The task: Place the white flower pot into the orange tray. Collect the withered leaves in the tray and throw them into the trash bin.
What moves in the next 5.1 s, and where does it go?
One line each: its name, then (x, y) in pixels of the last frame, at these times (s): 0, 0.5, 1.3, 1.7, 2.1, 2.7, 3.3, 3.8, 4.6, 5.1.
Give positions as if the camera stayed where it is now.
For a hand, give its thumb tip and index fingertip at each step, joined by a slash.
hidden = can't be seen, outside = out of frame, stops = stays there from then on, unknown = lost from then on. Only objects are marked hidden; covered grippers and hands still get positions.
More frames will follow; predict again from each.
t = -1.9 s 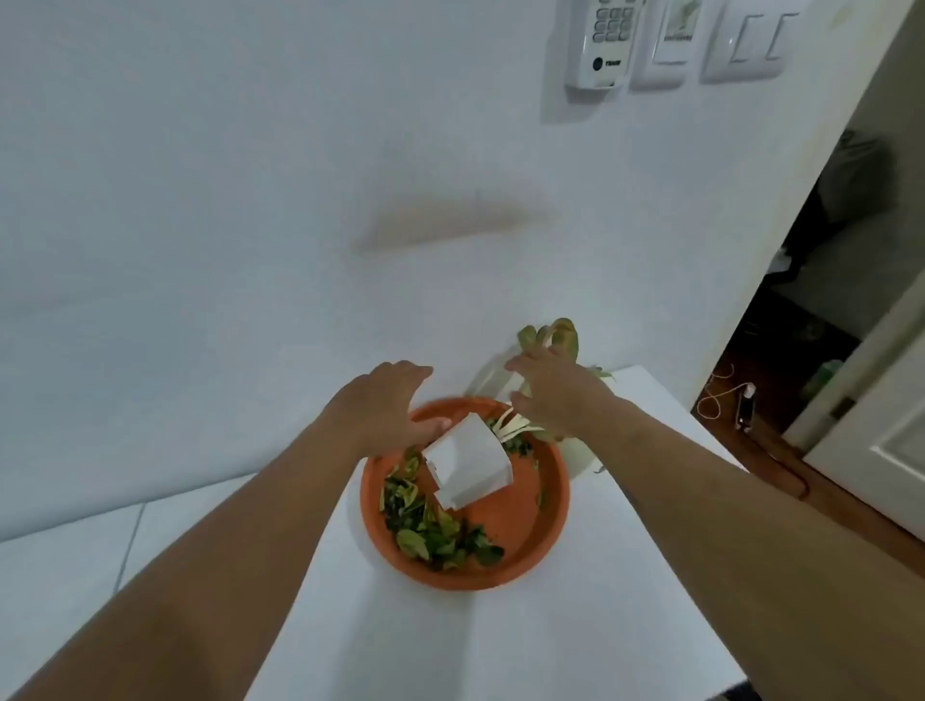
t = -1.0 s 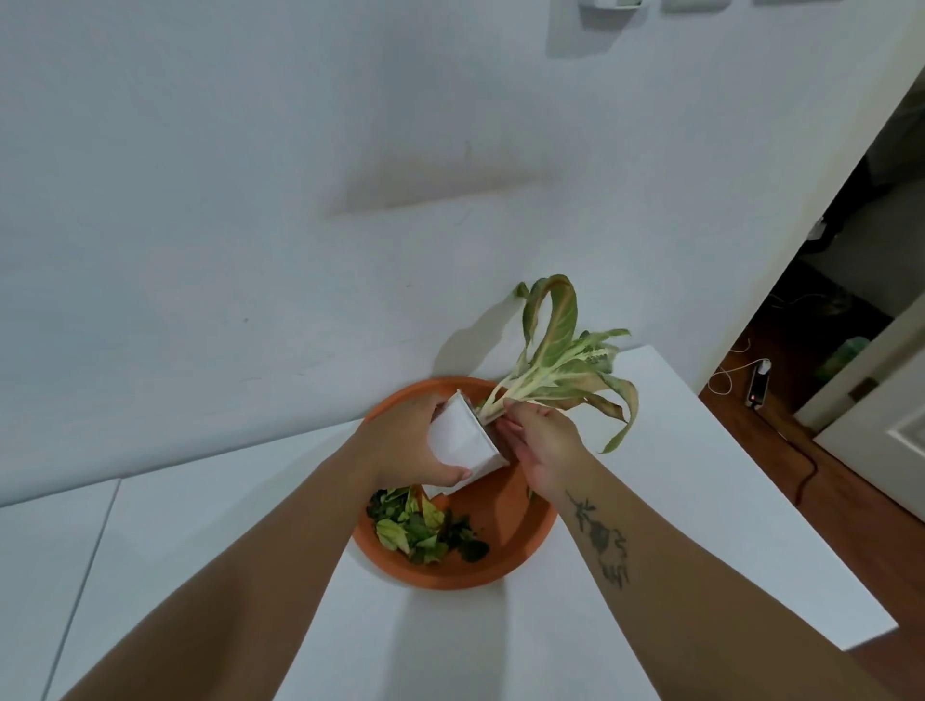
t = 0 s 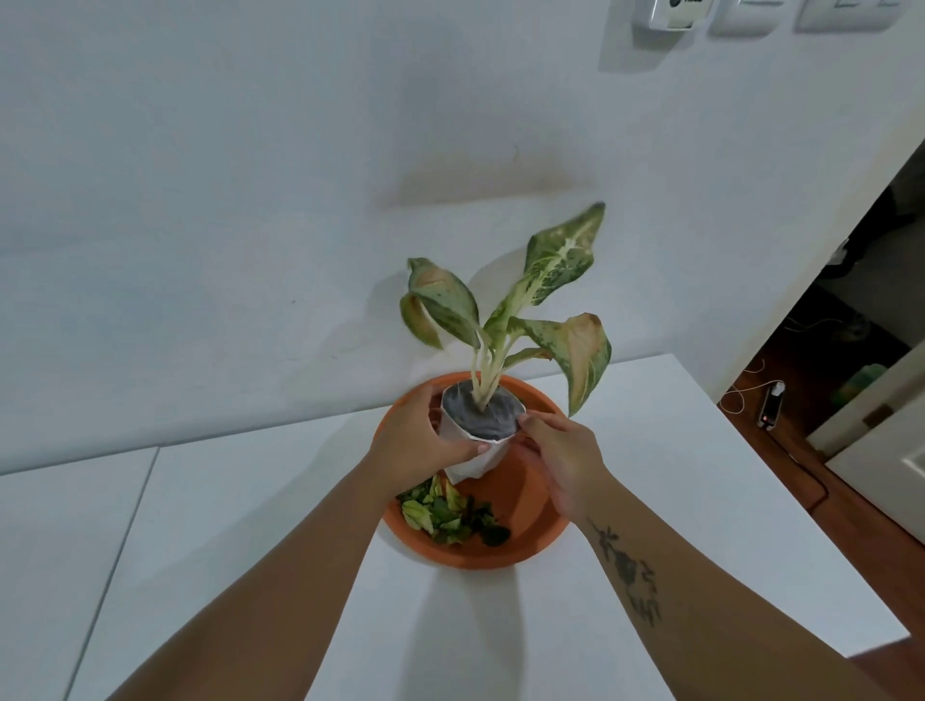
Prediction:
large bunch of withered leaves: (449, 515) (449, 515) (476, 519) (476, 508) (470, 512) (473, 478) (491, 479) (657, 483) (883, 463) (921, 477)
left hand: (492, 443)/(465, 381) (475, 462)/(453, 398) (455, 507)/(454, 478) (457, 538)/(451, 480) (449, 531)/(453, 477) (453, 486)/(451, 464) (473, 486)/(466, 472) (614, 495)/(622, 497) (847, 467)/(841, 459) (906, 482)/outside
right hand: (517, 419)/(513, 418) (504, 431)/(503, 423) (516, 491)/(501, 469) (484, 545)/(468, 487) (488, 540)/(482, 481) (517, 490)/(510, 488) (529, 485)/(526, 482) (676, 480)/(678, 480) (899, 478)/(892, 473) outside

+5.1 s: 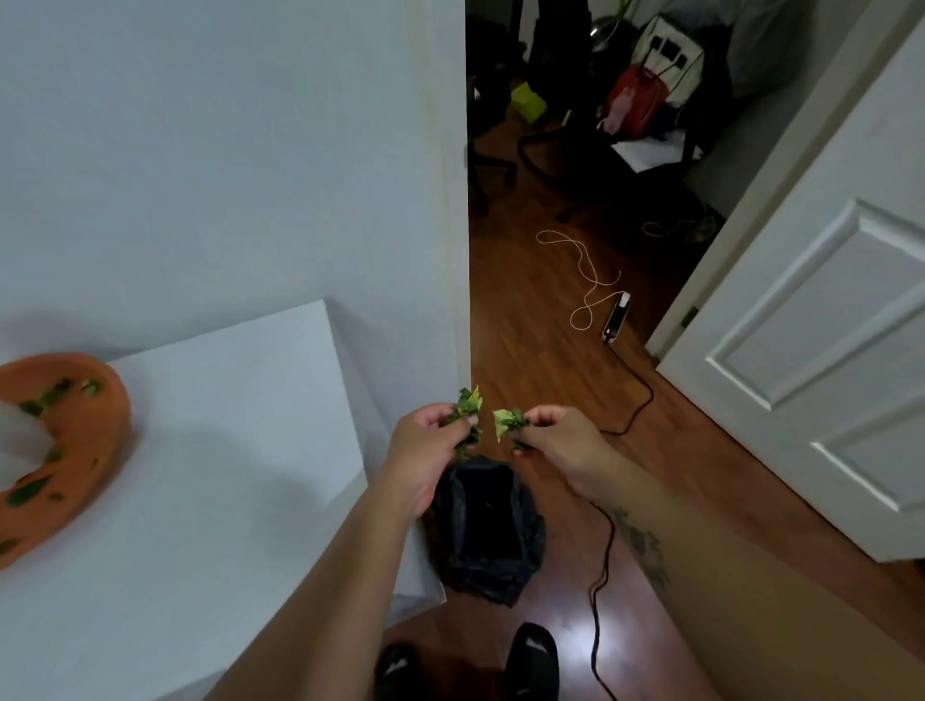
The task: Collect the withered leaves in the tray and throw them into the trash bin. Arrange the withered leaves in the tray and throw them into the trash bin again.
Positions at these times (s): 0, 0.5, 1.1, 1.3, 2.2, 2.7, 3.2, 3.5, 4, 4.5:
round orange tray: (36, 448) (36, 448) (36, 448) (36, 448) (36, 448) (36, 448) (36, 448) (36, 448) (53, 466) (65, 467)
large bunch of withered leaves: (486, 418) (508, 461) (496, 504) (490, 505) (489, 522) (489, 522) hidden hidden hidden hidden
left hand: (477, 424)/(481, 418) (497, 470)/(500, 462) (487, 506)/(487, 508) (489, 509)/(477, 498) (486, 465)/(493, 462) (425, 358)/(427, 359) (126, 447)/(137, 444) outside outside outside
right hand: (515, 438)/(513, 431) (531, 467)/(531, 464) (512, 513)/(510, 509) (501, 513)/(499, 507) (519, 458)/(516, 458) (476, 354)/(467, 359) (207, 392)/(209, 395) (9, 443)/(22, 470) outside outside

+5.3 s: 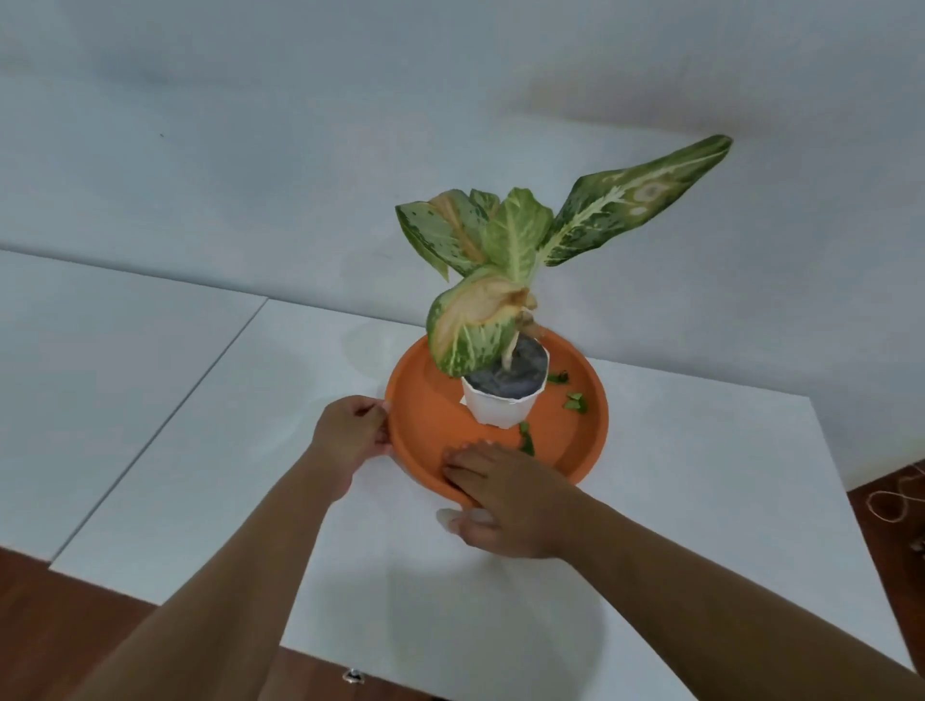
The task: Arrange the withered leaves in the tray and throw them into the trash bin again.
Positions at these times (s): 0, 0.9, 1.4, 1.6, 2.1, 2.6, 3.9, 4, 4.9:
white flower pot with leafy plant: (504, 380) (504, 380) (504, 380) (504, 380) (504, 380) (494, 381) (454, 360) stops
round orange tray: (496, 413) (481, 410) stops
small bunch of withered leaves: hidden (465, 479) (506, 457) (522, 448) (533, 430) (488, 475) (504, 467) stops
left hand: (383, 406)/(390, 416) (380, 392)/(375, 402) (370, 425)/(375, 428) (365, 405)/(367, 412) (370, 404)/(365, 410) (471, 417)/(471, 329) (484, 391)/(443, 324) stops
right hand: (447, 514)/(446, 470) (466, 512)/(467, 467) (411, 504)/(412, 463) (464, 519)/(452, 474) (425, 503)/(427, 456) (467, 503)/(473, 453) (500, 399)/(501, 367) (510, 401)/(513, 380) (507, 415)/(507, 388)

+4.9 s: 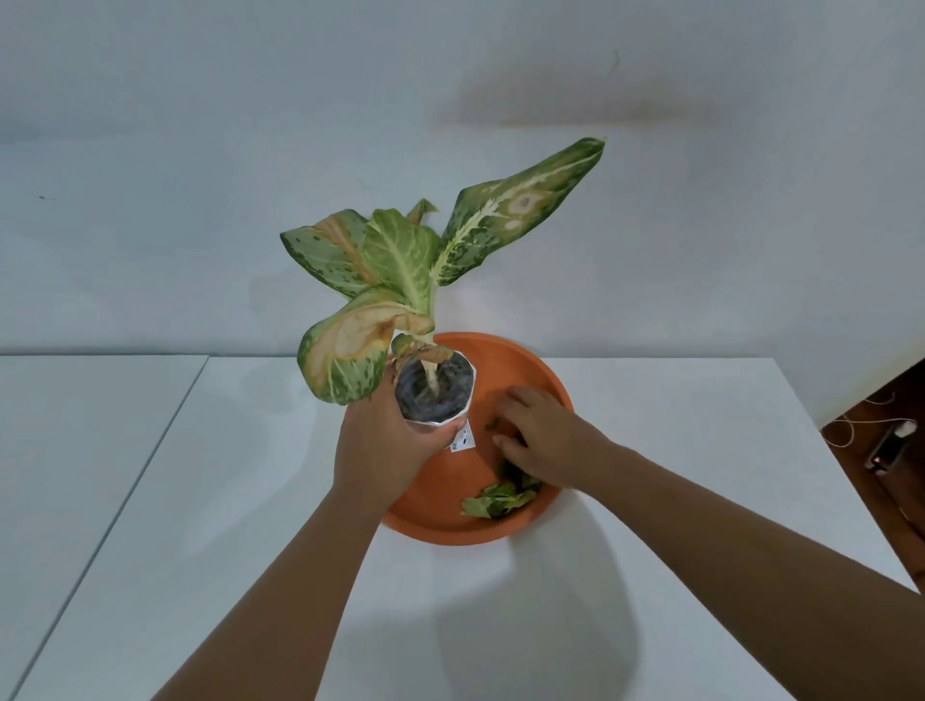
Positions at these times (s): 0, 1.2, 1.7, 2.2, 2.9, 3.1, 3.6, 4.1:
small bunch of withered leaves: (502, 496) (498, 471) (494, 468) (502, 463) (488, 431) (497, 428) (561, 422) (769, 445)
left hand: (471, 425)/(413, 352) (512, 505)/(489, 453) (469, 482)/(476, 475) (510, 485)/(500, 453) (461, 463)/(461, 450) (474, 455)/(471, 448) (547, 441)/(541, 434) (822, 481)/(818, 473)
right hand: (497, 437)/(491, 407) (524, 486)/(489, 450) (521, 462)/(505, 460) (530, 477)/(512, 456) (510, 438)/(512, 430) (517, 436)/(522, 426) (597, 432)/(601, 431) (882, 476)/(902, 476)

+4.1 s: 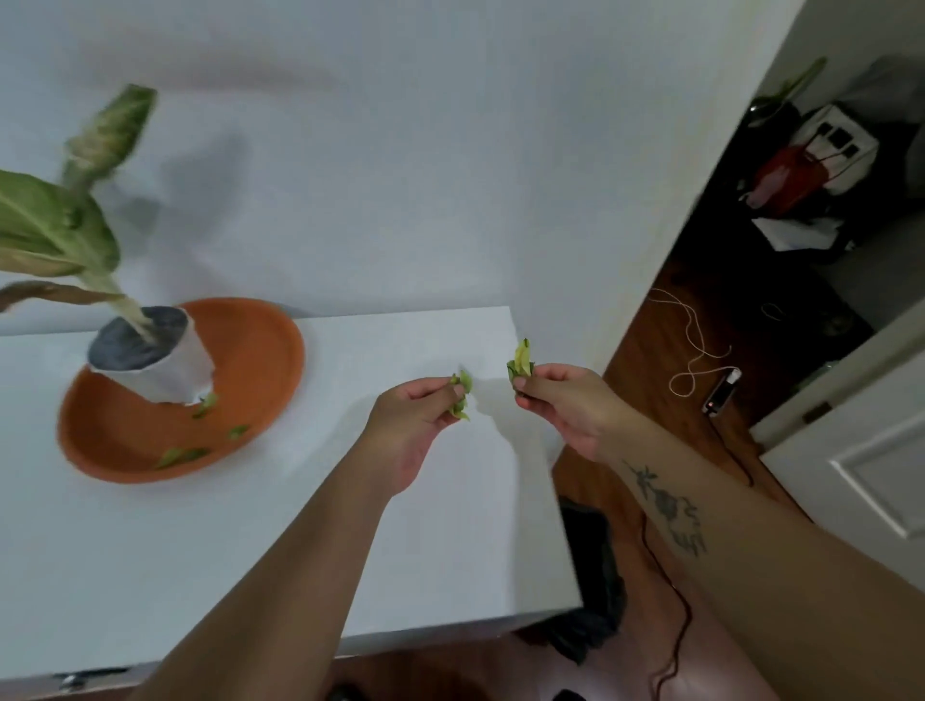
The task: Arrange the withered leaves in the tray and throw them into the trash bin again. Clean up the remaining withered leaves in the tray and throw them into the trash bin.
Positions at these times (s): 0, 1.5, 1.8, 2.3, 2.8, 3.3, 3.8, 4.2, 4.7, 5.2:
small bunch of withered leaves: (491, 379) (574, 564) (567, 568) (567, 568) (567, 568) (567, 568) hidden hidden hidden hidden
left hand: (462, 392)/(465, 387) (589, 549)/(578, 538) (573, 553)/(579, 546) (572, 548)/(583, 541) (585, 535)/(597, 531) (572, 395)/(584, 401) (232, 402)/(252, 415) (46, 425)/(52, 420) (80, 435)/(66, 407) (77, 428)/(69, 404)
right hand: (513, 385)/(521, 382) (602, 564)/(604, 558) (615, 557)/(609, 559) (609, 543)/(603, 537) (634, 520)/(631, 523) (624, 392)/(616, 400) (363, 373)/(368, 386) (155, 427)/(166, 400) (131, 454)/(142, 424) (183, 439)/(184, 429)

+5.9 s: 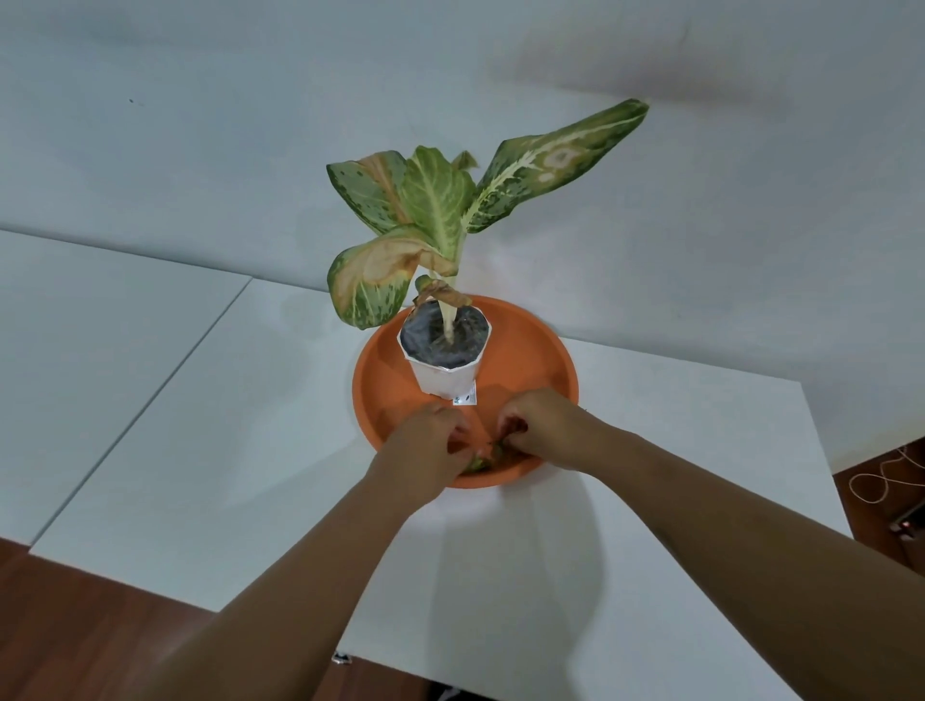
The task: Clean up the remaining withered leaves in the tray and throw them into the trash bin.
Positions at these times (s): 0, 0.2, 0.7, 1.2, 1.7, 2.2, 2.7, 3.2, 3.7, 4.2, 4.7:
small green leaf scraps: (490, 458) (493, 455) (497, 446) (493, 438) (514, 441) (514, 444) (518, 442) (529, 407) (526, 421) (548, 413) (745, 478)
left hand: (477, 449)/(473, 434) (487, 461)/(489, 432) (474, 453)/(477, 453) (461, 440)/(464, 444) (465, 438)/(469, 438) (462, 432)/(466, 430) (463, 432)/(468, 432) (467, 420)/(472, 416) (472, 436)/(471, 432) (479, 415)/(479, 423) (680, 454)/(681, 463)
right hand: (512, 437)/(500, 439) (520, 417)/(512, 418) (513, 436)/(500, 433) (505, 423)/(499, 429) (507, 433)/(504, 432) (516, 442)/(510, 438) (522, 433)/(512, 432) (534, 403)/(532, 396) (528, 421)/(525, 413) (548, 412)/(547, 405) (755, 478)/(756, 474)

